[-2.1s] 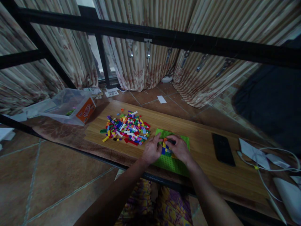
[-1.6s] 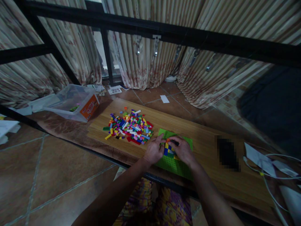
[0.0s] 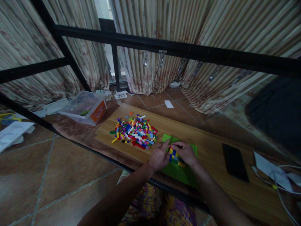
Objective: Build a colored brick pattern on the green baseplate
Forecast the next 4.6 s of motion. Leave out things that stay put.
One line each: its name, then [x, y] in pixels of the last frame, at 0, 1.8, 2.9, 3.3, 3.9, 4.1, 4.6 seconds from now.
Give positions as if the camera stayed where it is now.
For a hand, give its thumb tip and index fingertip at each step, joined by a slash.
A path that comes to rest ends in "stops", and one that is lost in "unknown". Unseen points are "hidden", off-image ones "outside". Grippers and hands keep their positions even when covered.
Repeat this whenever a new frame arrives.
red brick: hidden [150, 137] [188, 156] [188, 157] [179, 149] [179, 149] [176, 149]
left hand: [168, 155]/[171, 141] [164, 148]/[167, 147] [168, 150]/[171, 149] [168, 150]/[171, 149] [168, 150]/[171, 149] [168, 150]/[172, 149] [168, 151]/[172, 147]
right hand: [172, 146]/[170, 147] [145, 139]/[147, 137] [191, 158]/[186, 155] [187, 156]/[186, 155] [179, 148]/[177, 148] [180, 149]/[178, 148] [179, 151]/[177, 149]

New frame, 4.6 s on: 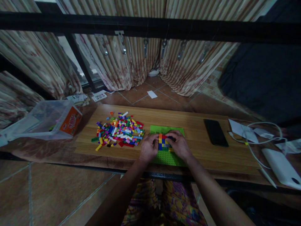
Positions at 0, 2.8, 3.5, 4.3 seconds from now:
long white brick: hidden [116, 124] [167, 131] [167, 136]
left hand: [157, 141]/[159, 136] [161, 146]/[163, 138] [160, 145]/[162, 136] [159, 143]/[163, 135]
right hand: [167, 138]/[165, 137] [117, 131]/[115, 133] [171, 131]/[169, 132] [168, 135]/[166, 137]

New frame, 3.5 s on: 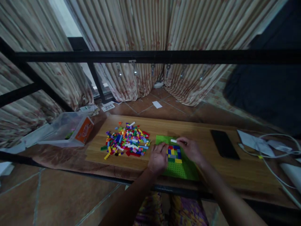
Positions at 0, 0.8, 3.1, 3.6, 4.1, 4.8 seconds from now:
left hand: [166, 155]/[169, 146] [165, 153]/[169, 145] [162, 152]/[164, 143] [162, 152]/[164, 143] [162, 152]/[164, 143] [172, 158]/[173, 149]

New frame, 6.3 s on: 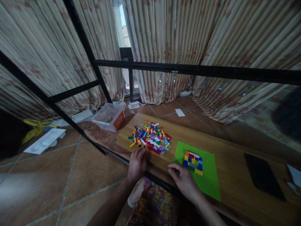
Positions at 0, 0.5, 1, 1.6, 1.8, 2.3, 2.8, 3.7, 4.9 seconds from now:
narrow white brick: hidden hidden hidden hidden [159, 143] [172, 151] [203, 165] [184, 167] [184, 159]
left hand: [144, 157]/[147, 149] [137, 146]/[133, 138] [149, 150]/[146, 139] [151, 152]/[149, 141] [145, 151]/[143, 140] [142, 143]/[141, 135] [134, 139]/[125, 133] [150, 150]/[147, 142] [156, 154]/[156, 149]
right hand: [170, 169]/[167, 168] [155, 156]/[153, 156] [157, 153]/[154, 152] [162, 143]/[160, 142] [160, 141]/[159, 142] [174, 154]/[174, 155] [204, 167]/[204, 169] [188, 165]/[184, 165] [185, 162]/[182, 158]

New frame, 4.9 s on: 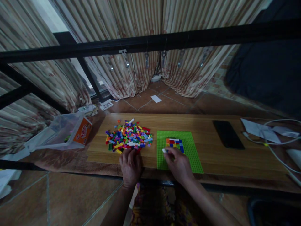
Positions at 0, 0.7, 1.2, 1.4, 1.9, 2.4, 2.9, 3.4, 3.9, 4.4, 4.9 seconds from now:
narrow white brick: [165, 151] [176, 144] [176, 144] [176, 144] [175, 143] [176, 144] [172, 145] [171, 144] [177, 142] stops
right hand: [166, 153]/[164, 150] [175, 145]/[175, 143] [174, 145]/[175, 143] [175, 145]/[175, 143] [175, 146]/[174, 144] [175, 147]/[175, 142] [175, 147]/[172, 145] [172, 145]/[168, 145] [179, 144]/[177, 142] [175, 145]/[175, 143] [174, 144]/[174, 144]

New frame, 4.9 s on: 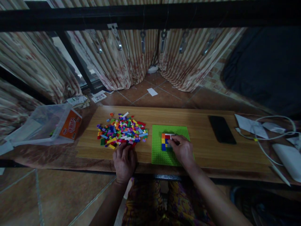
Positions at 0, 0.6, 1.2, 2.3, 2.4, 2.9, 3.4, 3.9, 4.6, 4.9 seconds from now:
small pink brick: hidden hidden hidden hidden [141, 141] [147, 151] [147, 158] [139, 151] [146, 160] [152, 159]
left hand: [131, 152]/[131, 147] [131, 152]/[131, 147] [130, 153]/[130, 150] [128, 154]/[128, 149] [128, 155]/[128, 149] [145, 153]/[145, 150] [146, 155]/[146, 154] [138, 151]/[138, 149] [148, 158]/[146, 157] [147, 153]/[145, 152]
right hand: [169, 140]/[169, 139] [185, 144]/[182, 142] [142, 156]/[139, 156] [143, 144]/[141, 142] [143, 142]/[141, 143] [149, 150]/[148, 155] [149, 153]/[149, 158] [144, 141]/[143, 139] [145, 158]/[145, 159] [153, 157]/[151, 154]

